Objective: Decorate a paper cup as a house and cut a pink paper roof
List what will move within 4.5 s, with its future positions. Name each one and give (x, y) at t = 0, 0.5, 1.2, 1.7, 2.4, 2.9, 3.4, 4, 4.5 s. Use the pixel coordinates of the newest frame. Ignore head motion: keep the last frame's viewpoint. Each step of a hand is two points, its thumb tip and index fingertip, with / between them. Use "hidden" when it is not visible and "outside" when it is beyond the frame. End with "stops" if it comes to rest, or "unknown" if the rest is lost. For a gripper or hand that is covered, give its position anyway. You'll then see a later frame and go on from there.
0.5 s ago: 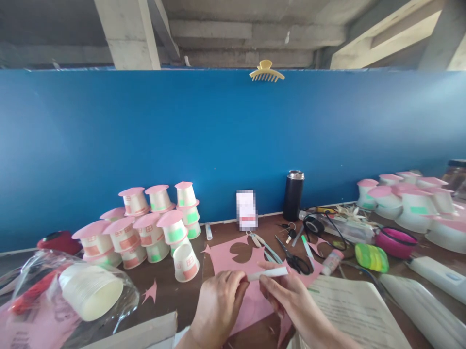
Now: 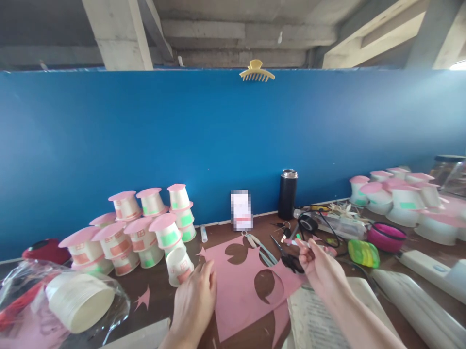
black-handled scissors: (287, 258) (286, 256) (288, 252) (280, 260) (267, 275) (264, 298) (275, 261) (283, 261) (286, 270)
pink paper sheet with cutouts: (240, 286) (240, 286) (240, 286) (240, 286) (240, 286) (240, 286) (235, 280) (252, 251) (251, 258)
left hand: (209, 273)/(214, 265) (206, 280)/(208, 282) (212, 282)/(211, 280) (213, 283)/(212, 279) (214, 284)/(212, 279) (215, 283)/(213, 282) (218, 267)/(214, 311) (230, 271)/(235, 279) (228, 271)/(236, 279)
right hand: (301, 236)/(308, 243) (292, 245)/(297, 231) (293, 257)/(291, 245) unknown

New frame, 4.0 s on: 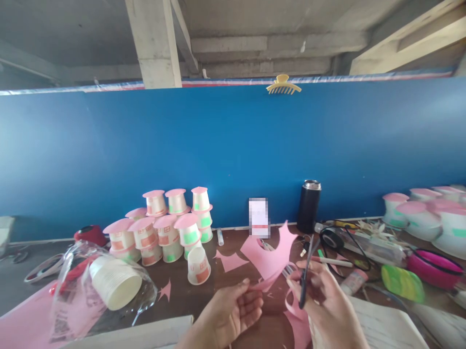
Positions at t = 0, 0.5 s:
black-handled scissors: (306, 274) (312, 283)

